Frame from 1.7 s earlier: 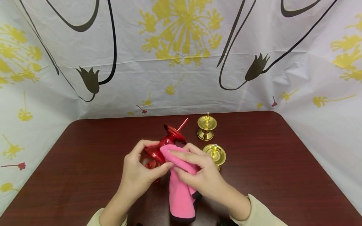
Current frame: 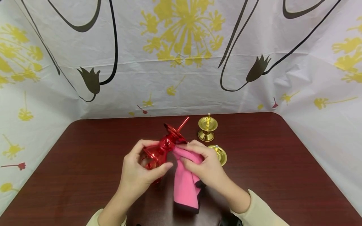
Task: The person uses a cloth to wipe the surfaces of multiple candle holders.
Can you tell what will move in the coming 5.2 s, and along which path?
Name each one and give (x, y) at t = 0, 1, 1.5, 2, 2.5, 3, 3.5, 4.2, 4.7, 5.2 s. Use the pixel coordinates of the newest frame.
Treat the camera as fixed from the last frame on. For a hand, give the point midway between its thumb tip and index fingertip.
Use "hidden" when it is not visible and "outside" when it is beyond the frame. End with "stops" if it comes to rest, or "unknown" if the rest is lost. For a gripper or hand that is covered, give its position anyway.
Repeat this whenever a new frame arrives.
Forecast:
pink cloth with black trim: (187, 177) (184, 183) (194, 180) (194, 170) (189, 164) (193, 170) (195, 175) (195, 175) (192, 172) (196, 175)
red candle holder: (166, 144) (165, 143) (170, 150) (164, 151) (167, 149) (168, 148) (169, 147) (170, 147) (167, 151) (171, 146)
right hand: (181, 155) (178, 163) (185, 164) (177, 151) (178, 140) (182, 147) (188, 155) (188, 155) (182, 158) (187, 166)

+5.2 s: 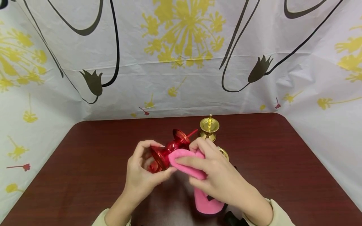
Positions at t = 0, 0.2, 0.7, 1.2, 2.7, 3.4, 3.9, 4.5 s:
pink cloth with black trim: (197, 177) (197, 176) (206, 164) (218, 157) (217, 152) (215, 157) (218, 156) (219, 156)
red candle holder: (172, 148) (170, 146) (171, 147) (172, 157) (190, 174) (195, 179) (195, 181) (194, 182)
left hand: (170, 157) (169, 155) (171, 155) (177, 159) (184, 179) (189, 188) stops
right hand: (188, 167) (187, 168) (196, 156) (194, 156) (200, 154) (201, 161) (207, 158) (209, 163)

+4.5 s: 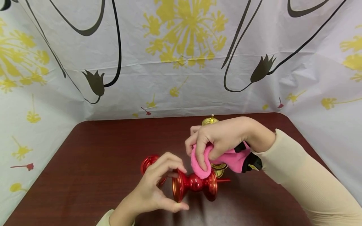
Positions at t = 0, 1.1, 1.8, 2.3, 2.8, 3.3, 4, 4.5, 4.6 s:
pink cloth with black trim: (221, 157) (228, 156) (225, 161) (216, 159) (207, 161) (196, 164) (182, 168) (183, 174) (182, 174)
red candle holder: (195, 183) (191, 169) (186, 172) (182, 167) (174, 156) (172, 153) (164, 148) (158, 143) (156, 142)
left hand: (190, 190) (184, 174) (186, 173) (185, 169) (179, 158) (177, 156) (169, 151) (163, 146) (161, 146)
right hand: (211, 164) (209, 152) (203, 155) (197, 143) (191, 137) (187, 136) (176, 142) (175, 152) (174, 153)

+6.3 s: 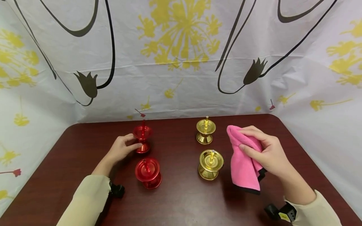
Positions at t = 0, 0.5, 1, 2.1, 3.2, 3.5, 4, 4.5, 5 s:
pink cloth with black trim: (245, 160) (255, 158) (261, 156) (254, 161) (245, 167) (244, 169) (242, 171) stops
left hand: (146, 141) (142, 143) (129, 142) (129, 139) (195, 158) (198, 162) (206, 167) (210, 168) (212, 170)
right hand: (242, 141) (255, 138) (263, 135) (252, 141) (240, 148) (237, 150) (236, 151) stops

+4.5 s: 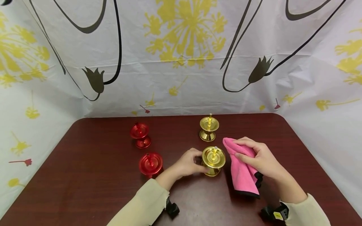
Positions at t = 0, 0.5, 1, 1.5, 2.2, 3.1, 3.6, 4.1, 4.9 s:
pink cloth with black trim: (243, 168) (243, 169) (242, 169) (242, 167) (233, 168) (228, 173) (232, 175) (235, 183) (231, 168)
gold candle holder: (213, 161) (213, 163) (211, 162) (207, 160) (202, 161) (198, 159) (195, 157) (194, 158) (193, 154)
left hand: (212, 165) (214, 167) (214, 168) (211, 166) (208, 168) (202, 164) (199, 161) (196, 161) (197, 158)
right hand: (237, 150) (236, 150) (235, 151) (238, 148) (223, 149) (220, 162) (223, 158) (223, 165) (226, 149)

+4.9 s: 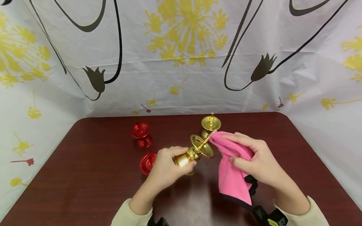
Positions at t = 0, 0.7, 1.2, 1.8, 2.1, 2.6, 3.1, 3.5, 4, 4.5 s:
pink cloth with black trim: (233, 168) (230, 178) (231, 178) (233, 164) (234, 159) (232, 168) (239, 177) (238, 175) (231, 171) (234, 171)
gold candle holder: (194, 154) (193, 154) (195, 154) (194, 153) (198, 157) (200, 158) (204, 165) (206, 169) (201, 158) (199, 155)
left hand: (198, 158) (195, 157) (197, 157) (197, 156) (200, 159) (204, 161) (206, 168) (209, 175) (203, 163) (201, 159)
right hand: (228, 149) (219, 160) (220, 159) (232, 144) (236, 140) (227, 151) (230, 165) (232, 166) (226, 158) (226, 160)

